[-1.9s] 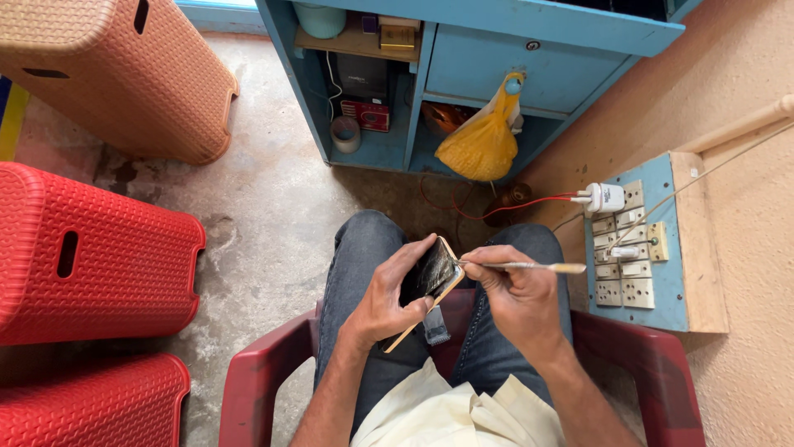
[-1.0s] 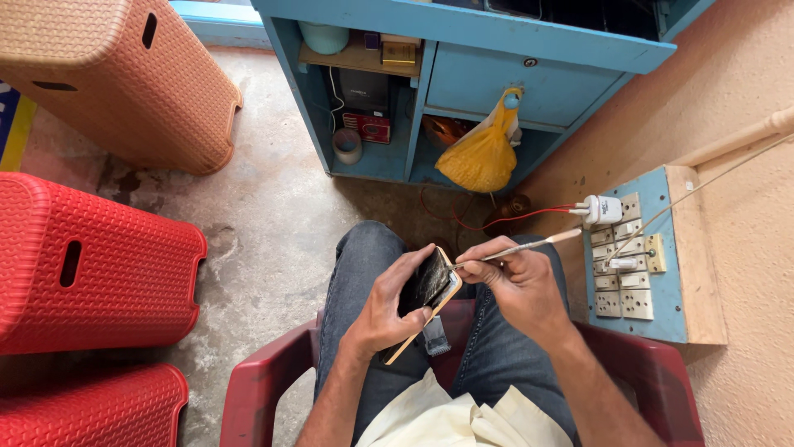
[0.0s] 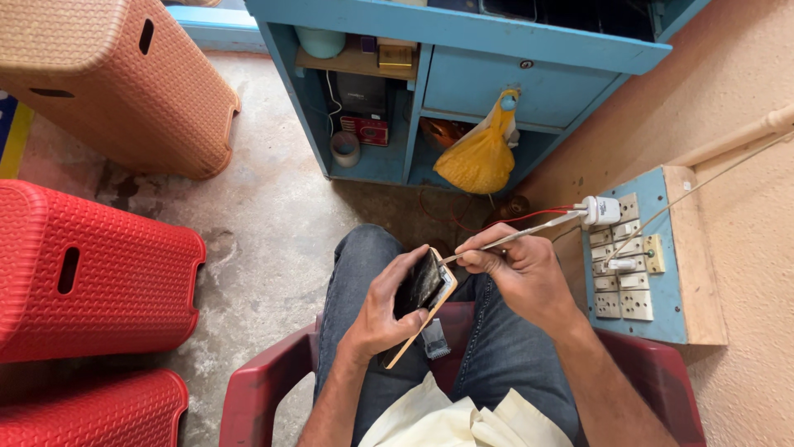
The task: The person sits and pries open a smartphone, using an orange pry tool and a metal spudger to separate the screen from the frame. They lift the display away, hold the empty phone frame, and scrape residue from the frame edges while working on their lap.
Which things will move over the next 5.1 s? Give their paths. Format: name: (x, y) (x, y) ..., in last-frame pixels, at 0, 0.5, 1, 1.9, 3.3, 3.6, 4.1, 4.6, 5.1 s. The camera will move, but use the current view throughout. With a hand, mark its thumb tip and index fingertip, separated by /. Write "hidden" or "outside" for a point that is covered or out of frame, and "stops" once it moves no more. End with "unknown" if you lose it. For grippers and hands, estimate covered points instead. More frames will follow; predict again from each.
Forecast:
cracked copper-backed phone display: (419, 289) (417, 293) (415, 290) (413, 291) (406, 294) (405, 289) (407, 294) stops
metal spudger: (515, 236) (501, 245) (504, 249) (479, 240) (442, 236) (471, 220) (469, 224) (454, 230) (426, 242)
right hand: (467, 254)/(462, 250) (459, 262)/(456, 256) (461, 261)/(456, 255) (438, 261)/(437, 256) (421, 254)/(422, 247) (437, 245)/(436, 243) (434, 250)/(432, 249) (429, 256)/(428, 249) (414, 263)/(414, 254)

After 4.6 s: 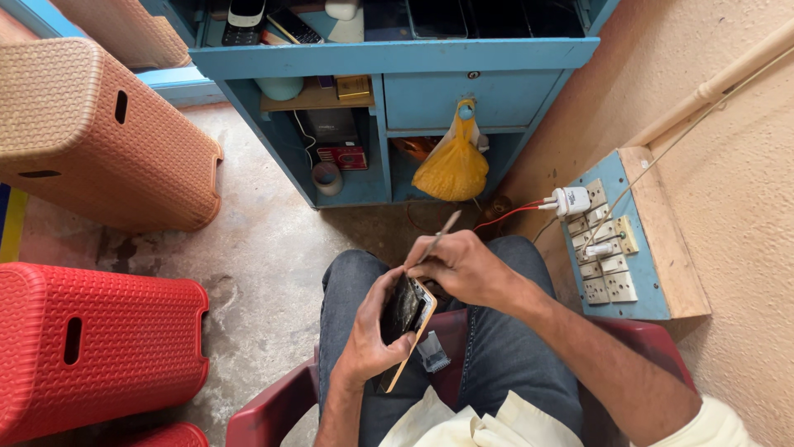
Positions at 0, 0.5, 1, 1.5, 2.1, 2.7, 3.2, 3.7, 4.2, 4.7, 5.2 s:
gold-edged smartphone frame: (416, 330) (412, 337) (408, 323) (432, 324) (458, 299) (429, 315) (454, 311) (455, 307) (452, 307) (452, 307) (449, 313)
cracked copper-backed phone display: (399, 314) (395, 316) (399, 308) (418, 307) (444, 303) (422, 293) (443, 306) (436, 307) (431, 305) (429, 304) (422, 308)
metal spudger: (433, 243) (406, 259) (472, 281) (468, 299) (485, 300) (492, 303) (479, 306) (478, 305) (475, 305) stops
left hand: (410, 339)/(399, 269) (409, 336)/(399, 267) (402, 334)/(407, 264) (427, 306)/(428, 276) (447, 310)/(439, 280) (421, 296)/(412, 273) (442, 307)/(437, 281) (439, 304)/(432, 282) (436, 301)/(425, 283) (433, 300)/(423, 281) (427, 300)/(417, 283)
right hand: (413, 272)/(411, 266) (398, 282)/(396, 273) (452, 286)/(441, 253) (434, 324)/(445, 261) (454, 317)/(459, 266) (459, 316)/(465, 271) (443, 338)/(452, 271) (443, 335)/(451, 271) (442, 334)/(450, 271) (437, 337)/(448, 272) (434, 342)/(445, 277)

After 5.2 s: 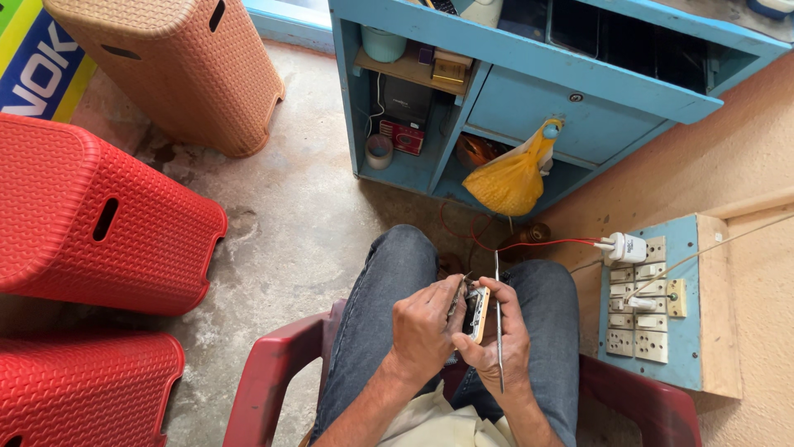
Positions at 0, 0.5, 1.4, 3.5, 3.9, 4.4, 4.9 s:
gold-edged smartphone frame: (475, 317) (471, 323) (500, 320) (514, 342) (533, 319) (510, 302) (501, 308)
cracked copper-backed phone display: (455, 303) (450, 301) (495, 311) (513, 337) (539, 312) (509, 279) (490, 292)
metal spudger: (499, 322) (501, 327) (552, 312) (561, 289) (583, 322) (563, 318) (544, 326)
left hand: (462, 297)/(459, 277) (461, 290)/(454, 274) (493, 373)/(492, 262) outside (542, 368)/(551, 271) (504, 291)/(503, 277) (484, 302)/(490, 285)
right hand: (455, 339)/(480, 283) (452, 348)/(483, 288) (541, 333)/(531, 268) (588, 331)/(559, 286) (574, 344)/(568, 280) (522, 333)/(548, 274) (500, 334)/(535, 286)

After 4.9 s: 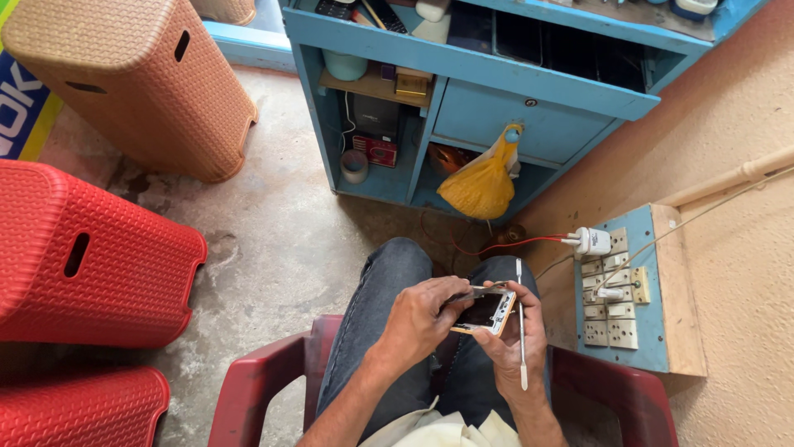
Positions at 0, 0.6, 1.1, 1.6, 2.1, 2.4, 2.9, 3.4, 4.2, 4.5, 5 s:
gold-edged smartphone frame: (479, 310) (471, 315) (465, 319) (455, 319) (466, 316) (461, 317) (451, 317) (447, 318) (446, 316) (444, 313) (447, 302)
cracked copper-backed phone display: (465, 296) (460, 289) (438, 275) (405, 266) (446, 288) (438, 282) (416, 273) (391, 262) (367, 258) (351, 256) (347, 255)
metal spudger: (521, 324) (513, 328) (510, 334) (507, 335) (516, 334) (510, 336) (503, 335) (503, 336) (504, 335) (511, 334) (519, 335)
left hand: (461, 305)/(465, 288) (453, 291)/(462, 286) (440, 271)/(438, 267) (404, 258)/(409, 253) (439, 295)/(425, 268) (425, 297)/(434, 284) (420, 280)/(421, 277) (406, 273)/(406, 270) (388, 264)/(392, 271) (372, 256)/(375, 262) (358, 255)/(362, 257)
right hand: (479, 336)/(510, 285) (466, 339)/(501, 290) (459, 346)/(496, 298) (453, 354)/(493, 300) (462, 350)/(508, 296) (454, 353)/(500, 299) (448, 354)/(491, 300) (448, 353)/(490, 301) (450, 354)/(493, 302) (462, 353)/(499, 298) (475, 351)/(505, 292)

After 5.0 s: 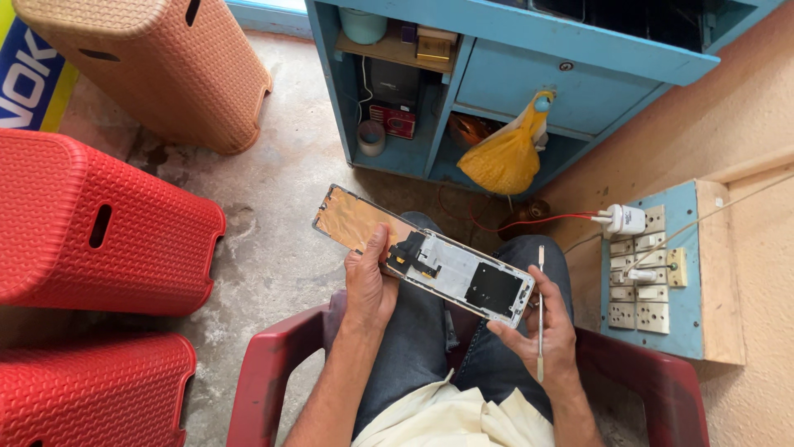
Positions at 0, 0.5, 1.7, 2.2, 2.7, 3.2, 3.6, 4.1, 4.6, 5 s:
gold-edged smartphone frame: (466, 278) (470, 286) (514, 280) (507, 280) (503, 293) (492, 301) (491, 307) (490, 306) (488, 304) (479, 286)
cracked copper-backed phone display: (366, 228) (366, 226) (411, 161) outside hidden hidden hidden hidden hidden hidden
metal spudger: (541, 314) (545, 312) (576, 305) (552, 278) (575, 326) (572, 327) (578, 331) stops
left hand: (377, 229)/(381, 231) (381, 232)/(383, 237) (414, 192)/(417, 171) outside outside (439, 255)/(447, 248) (433, 262)/(440, 261) (423, 249)/(438, 260) (434, 263)/(441, 260) (434, 265)/(435, 253)
right hand: (495, 328)/(528, 270) (518, 303)/(517, 274) (556, 291)/(559, 264) (540, 263)/(547, 235) (556, 311)/(552, 286) (549, 316)/(542, 286) (564, 310)/(544, 284) (567, 308)/(547, 283) (563, 306)/(546, 280) (555, 306)/(544, 277)

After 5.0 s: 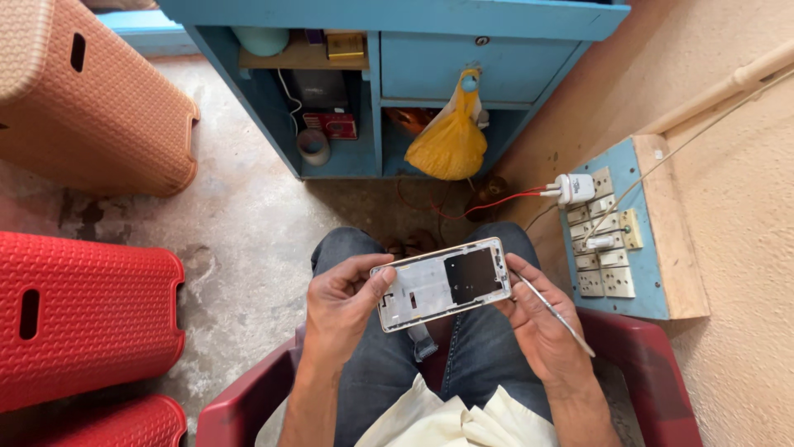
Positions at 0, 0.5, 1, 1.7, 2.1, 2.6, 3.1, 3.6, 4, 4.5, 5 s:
gold-edged smartphone frame: (442, 284) (444, 326) (452, 349) (452, 348) (437, 346) (383, 286) (375, 221) (345, 233) (342, 237) stops
metal spudger: (550, 308) (530, 295) (518, 298) (549, 281) (556, 268) (470, 219) (468, 217) (466, 231) (433, 223) (404, 221) (401, 222)
left hand: (390, 274)/(390, 260) (417, 312)/(416, 287) (433, 302)/(436, 281) (427, 298)/(431, 280) (426, 297)/(432, 279) (408, 225)/(417, 224) (390, 251)/(401, 240) (352, 252)/(357, 240) (350, 257)/(356, 250) stops
right hand: (521, 287)/(506, 258) (496, 293)/(489, 261) (491, 284)/(479, 258) (520, 277)/(508, 268) (528, 272)/(508, 269) (458, 256)/(445, 256) (453, 245)/(435, 244) (455, 235)/(434, 246) (410, 241)/(413, 239) (383, 244)/(390, 242) (380, 245)/(387, 242)

